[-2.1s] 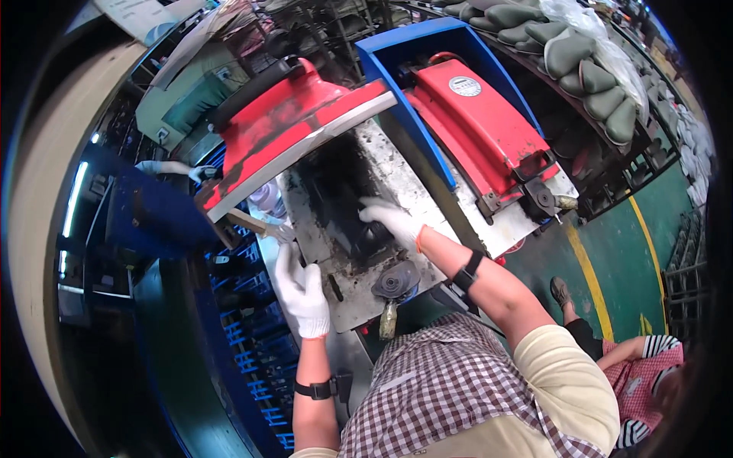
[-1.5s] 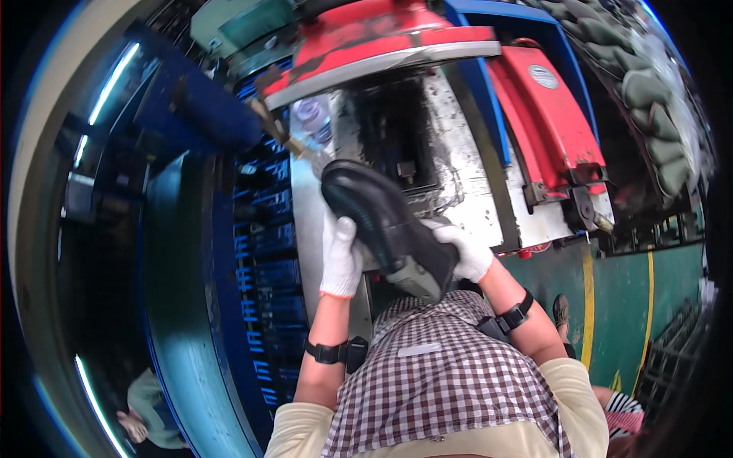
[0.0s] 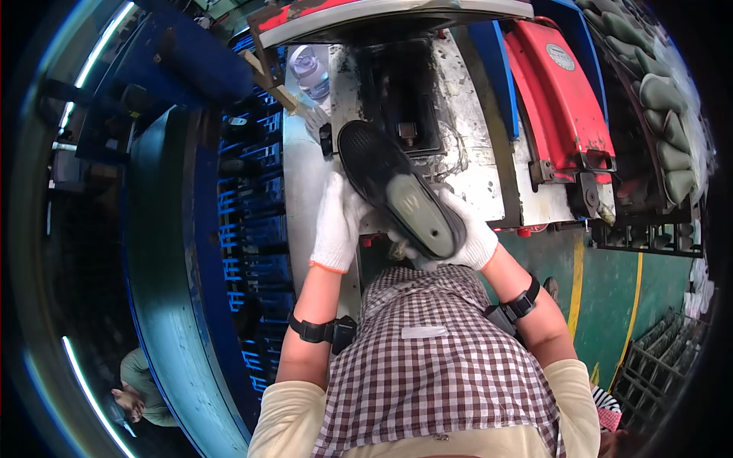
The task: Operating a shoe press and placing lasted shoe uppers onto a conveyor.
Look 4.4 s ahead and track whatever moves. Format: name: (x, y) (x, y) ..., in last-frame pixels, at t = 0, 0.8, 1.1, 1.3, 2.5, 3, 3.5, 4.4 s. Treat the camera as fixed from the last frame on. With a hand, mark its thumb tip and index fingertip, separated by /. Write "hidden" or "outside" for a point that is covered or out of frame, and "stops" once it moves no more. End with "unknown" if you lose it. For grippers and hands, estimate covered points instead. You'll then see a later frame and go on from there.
black shoe on green last: (399, 190) (266, 231) (232, 210) (238, 214) (238, 214) hidden hidden hidden
black shoe on green last: hidden hidden hidden hidden (306, 231) (395, 98) (397, 101) hidden
red press lid with handle: (384, 14) (384, 14) (384, 14) (384, 14) (384, 14) (384, 14) (391, 51) (398, 94)
metal latch with taped lever: (429, 235) (404, 224) (399, 225) (393, 225) (412, 197) (412, 197) (412, 197) (414, 213)
left hand: (333, 171)/(347, 156) (268, 226)/(265, 226) (248, 224)/(227, 231) (257, 239)/(236, 245) (290, 256)/(315, 236) (242, 104)/(202, 80) outside (441, 171)/(421, 165)
right hand: (449, 186)/(402, 204) (415, 192)/(413, 186) (414, 195)/(414, 189) (415, 194)/(414, 188) (364, 226)/(363, 186) (392, 110)/(405, 79) (386, 120)/(406, 89) (404, 245)/(390, 237)

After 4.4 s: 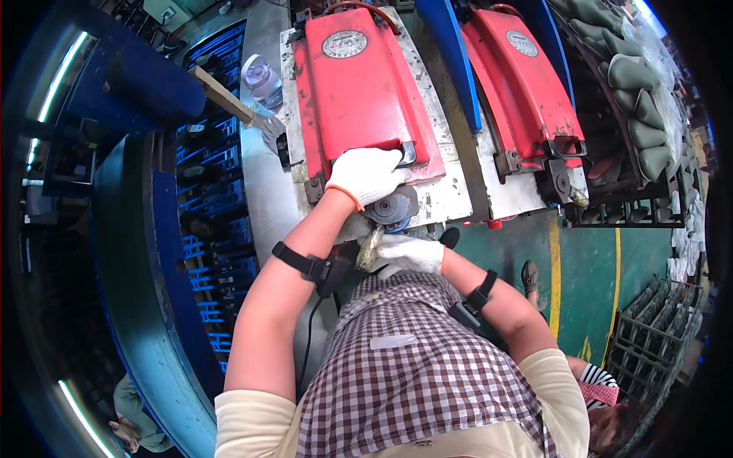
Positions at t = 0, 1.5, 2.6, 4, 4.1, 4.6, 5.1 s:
red press lid with handle: (525, 89) (525, 89) (525, 89) (525, 89) (525, 89) (536, 87) (591, 70)
metal latch with taped lever: (566, 185) (558, 187) (502, 140) (552, 195) stops
left hand: (408, 174)/(387, 169) (390, 166)/(381, 161) (406, 190)/(383, 187) (394, 147)/(393, 136) (458, 137)/(462, 119) (551, 167)/(573, 151) (606, 47)/(606, 27)
right hand: (377, 252)/(362, 244) (579, 186)/(576, 188) (376, 16)/(381, 7) (568, 185)/(566, 192) (569, 185)/(567, 191) (535, 233)/(543, 220) (505, 120)/(530, 96)

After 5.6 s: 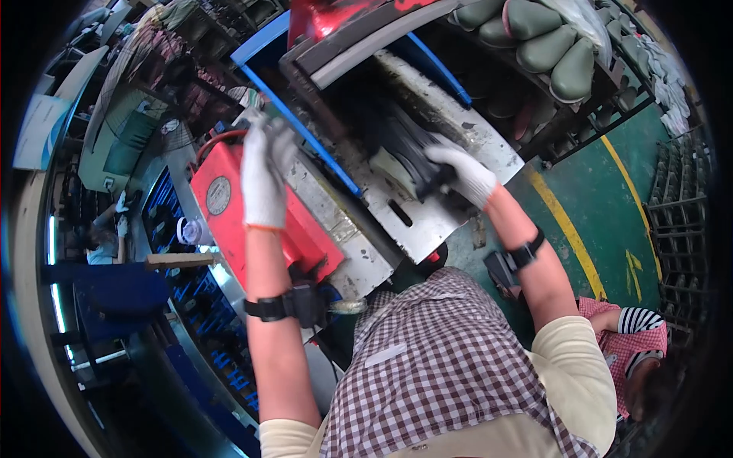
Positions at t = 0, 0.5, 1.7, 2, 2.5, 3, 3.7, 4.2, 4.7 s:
black shoe on green last: (401, 149) (351, 280) (260, 344) (241, 369) (248, 368) (223, 360) stops
left hand: (254, 128)/(266, 115) (324, 260)/(295, 211) (230, 321)/(244, 297) (269, 360)/(277, 339) (258, 363)/(259, 362) (237, 359)/(236, 368) (305, 356)/(283, 364) (312, 355)/(286, 364) (313, 357)/(285, 364)
right hand: (429, 151)/(418, 145) (438, 255)/(403, 247) (304, 298)/(291, 324) (279, 352)/(281, 327) (329, 298)/(318, 290) (339, 297)/(325, 287) (327, 297)/(316, 289) (326, 296)/(317, 286) (344, 300)/(355, 282)

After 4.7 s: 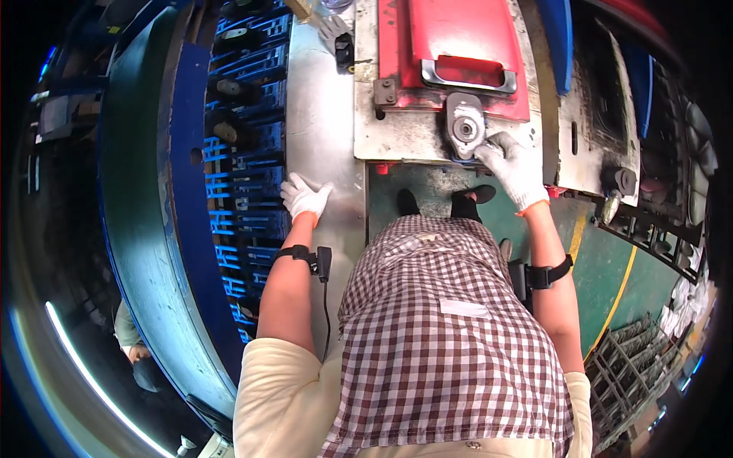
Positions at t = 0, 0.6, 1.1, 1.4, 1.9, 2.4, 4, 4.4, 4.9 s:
black shoe on green last: hidden hidden hidden hidden hidden hidden (251, 229) (336, 115) (604, 72)
right hand: (478, 152)/(489, 147) (479, 151)/(492, 146) (480, 150)/(493, 143) (480, 149)/(492, 144) (480, 148)/(492, 144) (481, 149)/(493, 144) (486, 161)/(495, 152) (469, 190)/(471, 117) (601, 95)/(614, 71)

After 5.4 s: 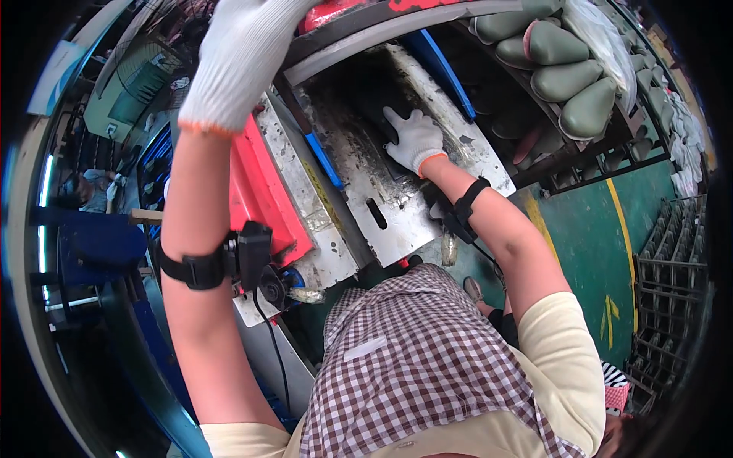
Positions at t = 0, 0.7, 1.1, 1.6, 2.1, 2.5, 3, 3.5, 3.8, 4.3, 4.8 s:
black shoe on green last: (380, 112) (396, 140) hidden hidden hidden hidden hidden hidden hidden hidden hidden
red press lid with handle: (384, 17) (414, 70) (394, 106) (388, 118) (386, 122) (387, 113) stops
metal latch with taped lever: (447, 229) (447, 229) (447, 225) (448, 222) (449, 214) (450, 214) (464, 209) (461, 204) stops
left hand: outside (373, 43)/outside (416, 169)/(435, 140) (411, 199)/(432, 183) (414, 201)/(435, 184) (303, 240)/(306, 223) (281, 262)/(269, 257) (285, 265)/(276, 262) stops
right hand: (391, 146)/(388, 110) (444, 158)/(458, 136) (453, 244)/(447, 244) (461, 239)/(444, 247) (483, 180)/(485, 177) (489, 183)/(490, 180) (493, 176)/(499, 172) (491, 179)/(496, 176) (490, 179)/(495, 176) (492, 180)/(496, 179) (495, 185)/(497, 185)

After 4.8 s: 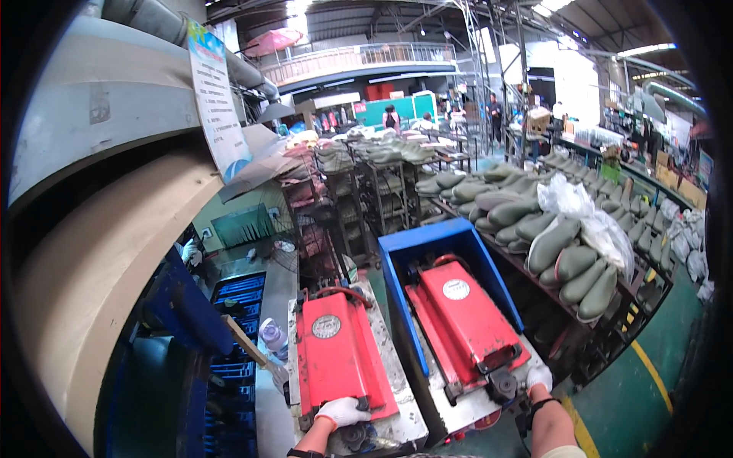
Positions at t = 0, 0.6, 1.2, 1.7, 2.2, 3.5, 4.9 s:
metal latch with taped lever: (364, 437) (364, 437) (364, 437) (364, 437) (364, 437) (366, 437) (340, 440)
left hand: (371, 417)/(357, 412) (373, 415)/(359, 411) (374, 419)/(360, 419) (374, 413)/(356, 412) (377, 415)/(362, 415) (379, 411)/(362, 407) (342, 387)/(342, 363)
right hand: (536, 368)/(537, 369) (534, 366)/(536, 369) (535, 367)/(537, 369) (533, 364)/(535, 365) (533, 362)/(535, 363) (387, 437)/(392, 429) (353, 442)/(361, 446)

